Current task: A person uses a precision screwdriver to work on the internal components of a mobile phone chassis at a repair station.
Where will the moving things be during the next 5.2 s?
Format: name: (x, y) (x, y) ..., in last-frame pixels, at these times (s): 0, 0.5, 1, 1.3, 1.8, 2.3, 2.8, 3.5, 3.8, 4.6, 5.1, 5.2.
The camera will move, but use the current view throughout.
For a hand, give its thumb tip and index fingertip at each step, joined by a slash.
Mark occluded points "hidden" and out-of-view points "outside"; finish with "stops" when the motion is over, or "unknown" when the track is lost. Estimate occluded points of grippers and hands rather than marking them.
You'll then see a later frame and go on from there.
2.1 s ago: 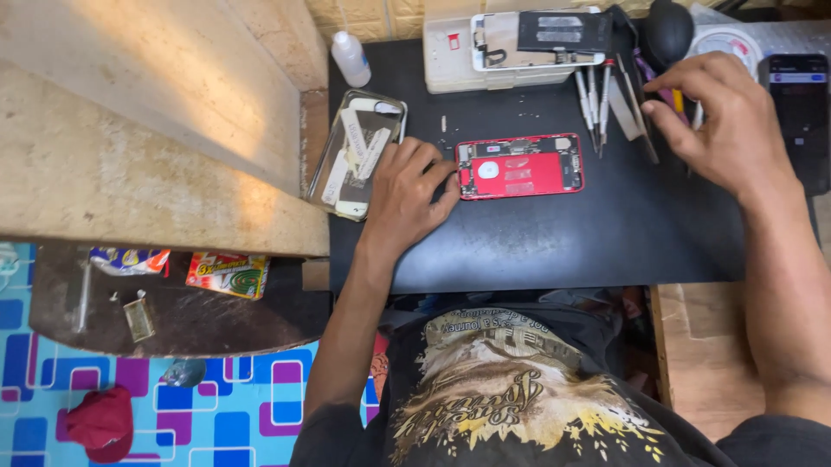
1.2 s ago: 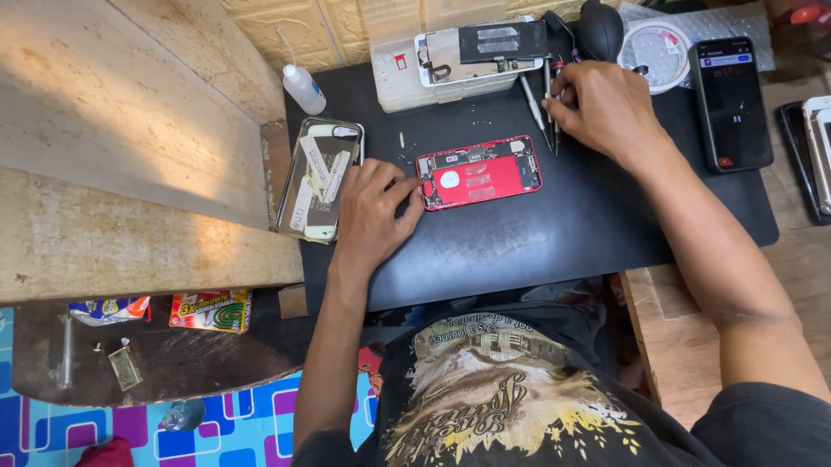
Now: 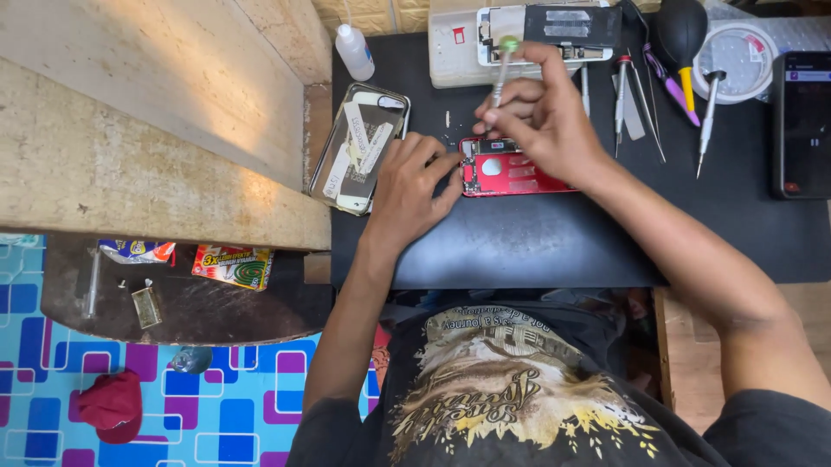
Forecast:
green-capped precision screwdriver: (499, 86) (492, 102) (488, 103) (482, 111) (479, 114) (483, 107) (487, 103) (488, 104) (491, 106) (488, 105) (499, 91) (501, 90)
left hand: (459, 167)/(460, 157) (464, 167)/(466, 153) (464, 168)/(464, 153) (463, 168)/(465, 153) (463, 171)/(464, 161) (464, 171)/(465, 162) (463, 171)/(465, 157) (464, 168)/(464, 154) (457, 158)/(460, 149) (449, 55)/(448, 45) (455, 81)/(454, 81) (456, 87)/(453, 86)
right hand: (488, 116)/(507, 64) (484, 119)/(503, 66) (481, 123)/(496, 73) (481, 128)/(489, 80) (475, 129)/(483, 79) (479, 125)/(486, 73) (477, 126)/(493, 70) (477, 128)/(496, 71) (479, 128)/(500, 71) (475, 130)/(500, 70) (481, 121)/(519, 53) (483, 118)/(524, 51)

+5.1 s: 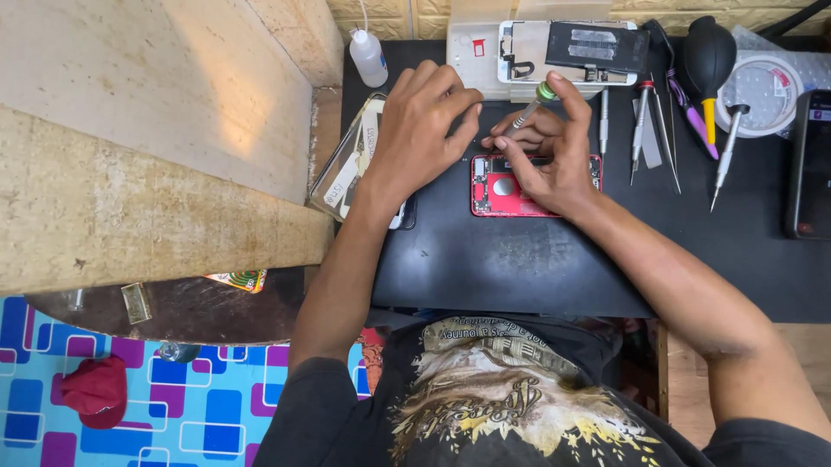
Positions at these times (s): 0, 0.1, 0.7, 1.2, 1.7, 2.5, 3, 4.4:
green-capped precision screwdriver: (523, 117) (526, 116) (549, 98) (554, 97) (550, 100) (533, 114) (716, 71) (617, 125)
red-capped precision screwdriver: (639, 128) (639, 128) (639, 128) (639, 128) (639, 128) (639, 128) (639, 128) (676, 114)
left hand: (478, 102)/(476, 101) (478, 107)/(474, 105) (492, 143)/(492, 138) (458, 104)/(457, 106) (446, 112)/(450, 113) (454, 106)/(455, 104) (456, 107)/(460, 106) (450, 100)/(450, 101)
right hand: (500, 143)/(549, 81) (502, 141)/(554, 79) (520, 116)/(595, 57) (523, 115)/(600, 55) (521, 119)/(592, 60) (514, 126)/(561, 69) (684, 81)/(717, 50) (672, 110)/(675, 123)

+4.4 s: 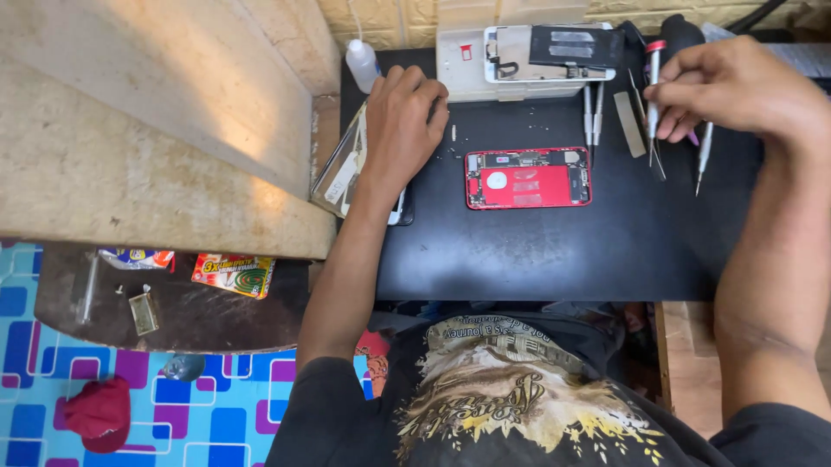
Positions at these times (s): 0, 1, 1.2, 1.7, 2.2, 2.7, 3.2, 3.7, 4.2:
red-capped precision screwdriver: (653, 99) (485, 140) (488, 137) (484, 141) (483, 136) stops
right hand: (649, 95)/(653, 107) (483, 151)/(501, 109) (484, 149)/(504, 108) (481, 152)/(497, 113) (490, 149)/(492, 109) (484, 151)/(495, 109) (483, 155)/(497, 108) (477, 157)/(496, 108) (472, 162)/(500, 101)

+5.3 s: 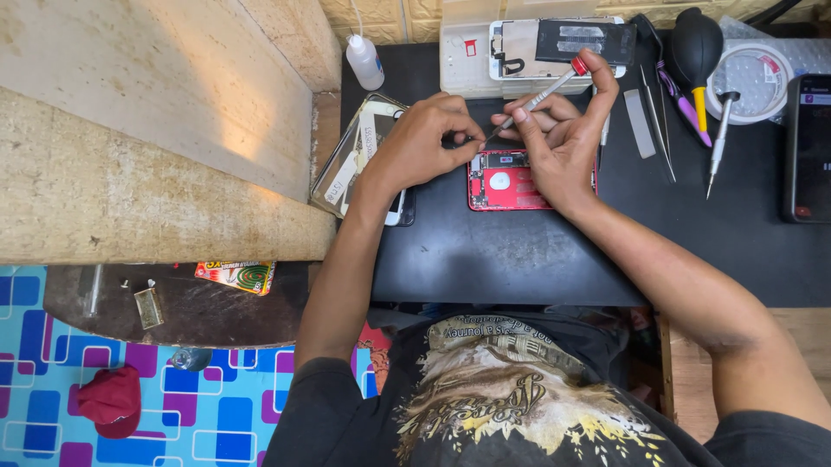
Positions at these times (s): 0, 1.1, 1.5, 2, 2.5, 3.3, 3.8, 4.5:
red-capped precision screwdriver: (534, 102) (536, 100) (532, 98) (498, 152) (503, 150) (527, 129) stops
small silver metal bracket: (475, 163) (475, 163) (475, 163) hidden hidden (464, 111) hidden hidden
left hand: (481, 145)/(485, 144) (439, 112)/(447, 104) (438, 108)/(447, 99) (434, 104)/(443, 99) (441, 101)/(448, 97) (460, 113)/(463, 110) (428, 105)/(437, 106) (432, 120)/(436, 100)
right hand: (517, 108)/(581, 58) (515, 112)/(576, 60) (525, 121)/(539, 63) (484, 173)/(484, 153) (485, 159)/(493, 158) (507, 126)/(499, 119) stops

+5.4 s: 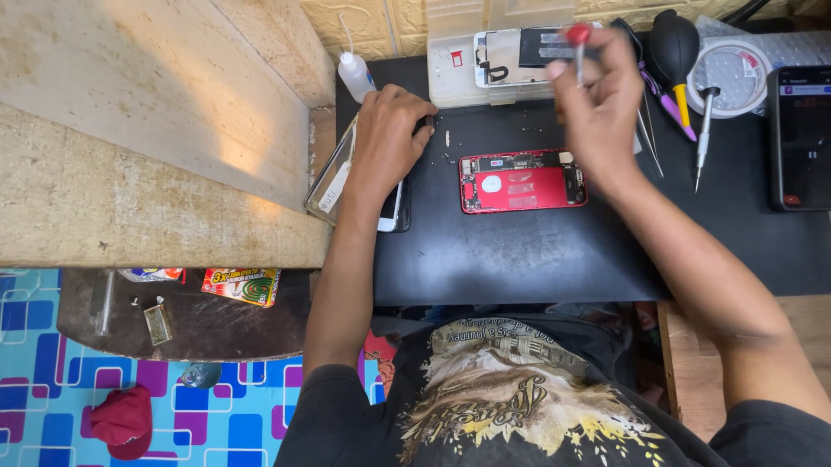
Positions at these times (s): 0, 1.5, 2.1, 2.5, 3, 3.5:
red-capped precision screwdriver: (579, 67) (603, 100) (602, 109) stops
left hand: (429, 129)/(434, 111) (407, 85)/(414, 72) (425, 120)/(419, 107) (425, 123)/(425, 110) (426, 114)/(426, 105) (432, 110)/(432, 107)
right hand: (558, 68)/(569, 44) (608, 128)/(607, 105) (608, 129)/(605, 105) (611, 128)/(607, 107) (607, 128)/(605, 106) (603, 130)/(602, 105)

